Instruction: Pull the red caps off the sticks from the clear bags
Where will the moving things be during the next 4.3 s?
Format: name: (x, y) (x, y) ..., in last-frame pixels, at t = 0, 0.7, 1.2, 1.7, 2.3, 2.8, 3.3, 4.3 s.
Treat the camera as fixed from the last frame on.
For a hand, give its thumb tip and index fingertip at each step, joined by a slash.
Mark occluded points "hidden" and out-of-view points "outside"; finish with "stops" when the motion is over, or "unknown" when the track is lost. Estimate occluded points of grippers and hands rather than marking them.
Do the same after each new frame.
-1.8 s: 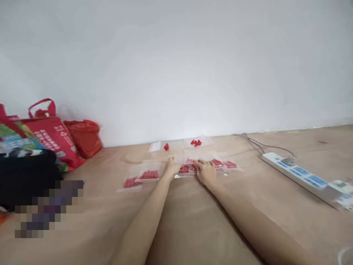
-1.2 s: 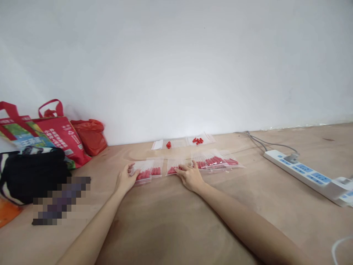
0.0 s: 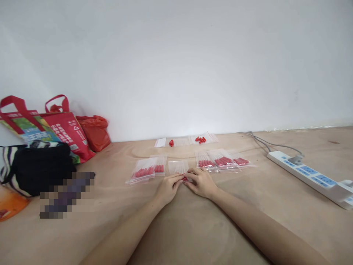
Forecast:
clear zip bag: (178, 170) (182, 171) (183, 172) (184, 172) (181, 172) (180, 172) (182, 187) (185, 186)
left hand: (181, 181)/(186, 178) (180, 182)/(183, 184) (183, 185)/(183, 188) (183, 186)/(180, 185) (184, 185)/(188, 184) (182, 179)/(184, 184) (179, 180)/(182, 175) (177, 189)/(178, 183)
right hand: (186, 183)/(184, 178) (187, 183)/(186, 184) (188, 186)/(185, 186) (187, 184)/(183, 186) (189, 183)/(187, 185) (186, 182)/(183, 185) (195, 192)/(196, 194) (192, 199)/(186, 185)

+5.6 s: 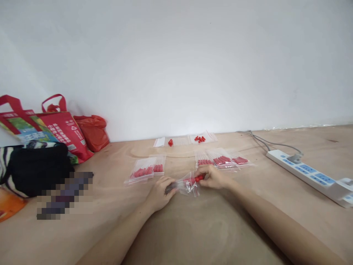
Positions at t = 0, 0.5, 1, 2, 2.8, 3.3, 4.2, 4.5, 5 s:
clear zip bag: (186, 185) (185, 184) (179, 181) (180, 180) (181, 185) stops
bunch of three red-capped sticks: (197, 179) (199, 181) (206, 163) (192, 162) (170, 171) (189, 163) stops
left hand: (177, 189)/(179, 185) (176, 188)/(177, 183) (172, 185)/(172, 181) (171, 184)/(173, 180) (172, 188)/(175, 182) (173, 187)/(175, 183) (173, 186)/(176, 183) (173, 187)/(175, 181) (172, 184)/(177, 179)
right hand: (200, 183)/(195, 182) (195, 194)/(192, 181) (211, 161)/(210, 162) (191, 164)/(188, 163) (172, 177)/(168, 174) (200, 159)/(197, 157) (192, 165)/(190, 164) (191, 168)/(191, 167) (189, 184)/(187, 181)

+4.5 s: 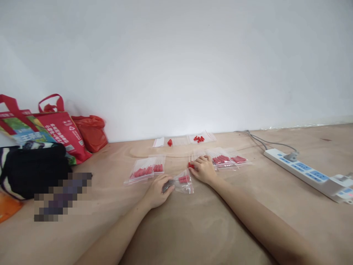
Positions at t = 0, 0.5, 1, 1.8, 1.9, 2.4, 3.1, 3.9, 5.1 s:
clear zip bag: (181, 183) (182, 183) (184, 184) (188, 188) (187, 188) (186, 185) (181, 192) (202, 158) (220, 155)
clear zip bag: (143, 169) (143, 169) (143, 169) (143, 169) (143, 169) (143, 169) (143, 169) (143, 169) (176, 169)
pair of red-capped sticks: (184, 179) (183, 180) (188, 181) (204, 179) (204, 177) (209, 147) (195, 164) stops
left hand: (173, 186)/(175, 181) (172, 184)/(176, 178) (170, 181)/(175, 172) (179, 196)/(180, 178) (178, 196)/(179, 178) (179, 197)/(184, 183) (173, 184)/(170, 178) (170, 179)/(169, 172) (183, 181)/(187, 181)
right hand: (191, 167)/(191, 166) (189, 184)/(186, 181) (191, 186)/(193, 181) (207, 187)/(206, 182) (207, 184)/(205, 178) (208, 150)/(208, 147) (193, 169)/(191, 165) (212, 152)/(210, 153) (189, 180)/(185, 176)

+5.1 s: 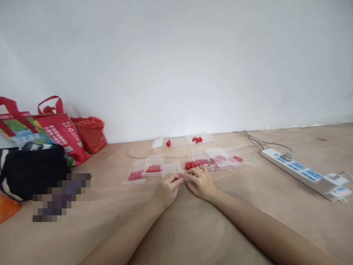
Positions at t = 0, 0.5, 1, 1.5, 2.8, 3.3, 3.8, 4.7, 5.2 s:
clear zip bag: (174, 170) (174, 170) (174, 171) (175, 170) (184, 184) (183, 186) (182, 186) (184, 183) (188, 192)
bunch of three red-capped sticks: hidden hidden hidden hidden hidden hidden (188, 183) (205, 162) (189, 164)
pair of red-capped sticks: hidden hidden hidden hidden hidden hidden hidden (183, 181) (186, 190)
left hand: (181, 182)/(185, 181) (175, 182)/(177, 185) (176, 182)/(177, 185) (179, 182)/(183, 181) (178, 190)/(182, 185) (179, 190)/(182, 180) (177, 187)/(180, 181) (176, 188)/(179, 179) (179, 201)/(184, 185)
right hand: (187, 181)/(183, 177) (184, 181)/(183, 180) (184, 183)/(181, 183) (185, 179)/(182, 182) (189, 179)/(188, 177) (189, 199)/(183, 180) (182, 196)/(184, 184) (203, 158)/(207, 157) (180, 163)/(178, 164)

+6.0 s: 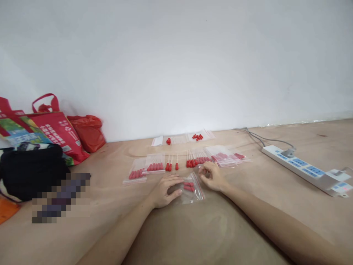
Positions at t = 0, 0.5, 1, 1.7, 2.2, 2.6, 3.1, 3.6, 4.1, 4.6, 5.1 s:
clear zip bag: (190, 188) (189, 185) (189, 187) (190, 186) (191, 188) (190, 188) (191, 187) (222, 155) (225, 154) stops
clear zip bag of red-capped sticks: (155, 163) (155, 163) (155, 163) (155, 163) (155, 163) (155, 163) (155, 163) (156, 162) (154, 163) (168, 188) (172, 188)
pair of red-capped sticks: (189, 186) (188, 183) (197, 179) (199, 146) (182, 162) stops
left hand: (181, 193)/(186, 182) (180, 187)/(184, 179) (180, 188)/(184, 178) (180, 188)/(185, 182) (181, 189)/(186, 181) (183, 191)/(187, 180) (181, 188)/(186, 179) (156, 174)/(160, 166) (152, 166)/(152, 170) (184, 199)/(181, 207) (186, 197)/(186, 201)

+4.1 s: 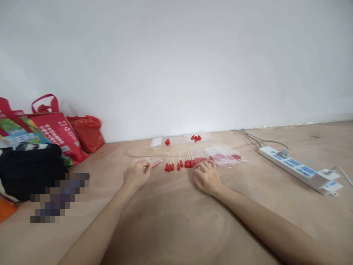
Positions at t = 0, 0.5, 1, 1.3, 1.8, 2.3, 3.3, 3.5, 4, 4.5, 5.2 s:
clear zip bag of red-capped sticks: (153, 163) (166, 187) (171, 187) (171, 188) (172, 189) (172, 188) (171, 188) (170, 188) (171, 187) (180, 190) (183, 192)
left hand: (151, 166)/(151, 170) (182, 199)/(179, 206) (184, 196)/(184, 201) (183, 196)/(186, 201) (184, 196)/(184, 199) (184, 197)/(184, 200) (184, 196)/(184, 200) (184, 197)/(185, 201) (180, 194)/(182, 198) (173, 190)/(175, 175) (176, 195)/(177, 188)
right hand: (196, 172)/(195, 172) (187, 203)/(182, 194) (189, 194)/(187, 196) (190, 193)/(188, 196) (189, 199)/(187, 192) (188, 195)/(187, 194) (189, 193)/(188, 188) (186, 197)/(188, 195) (183, 198)/(185, 199) (191, 196)/(191, 195) (189, 196)/(191, 188)

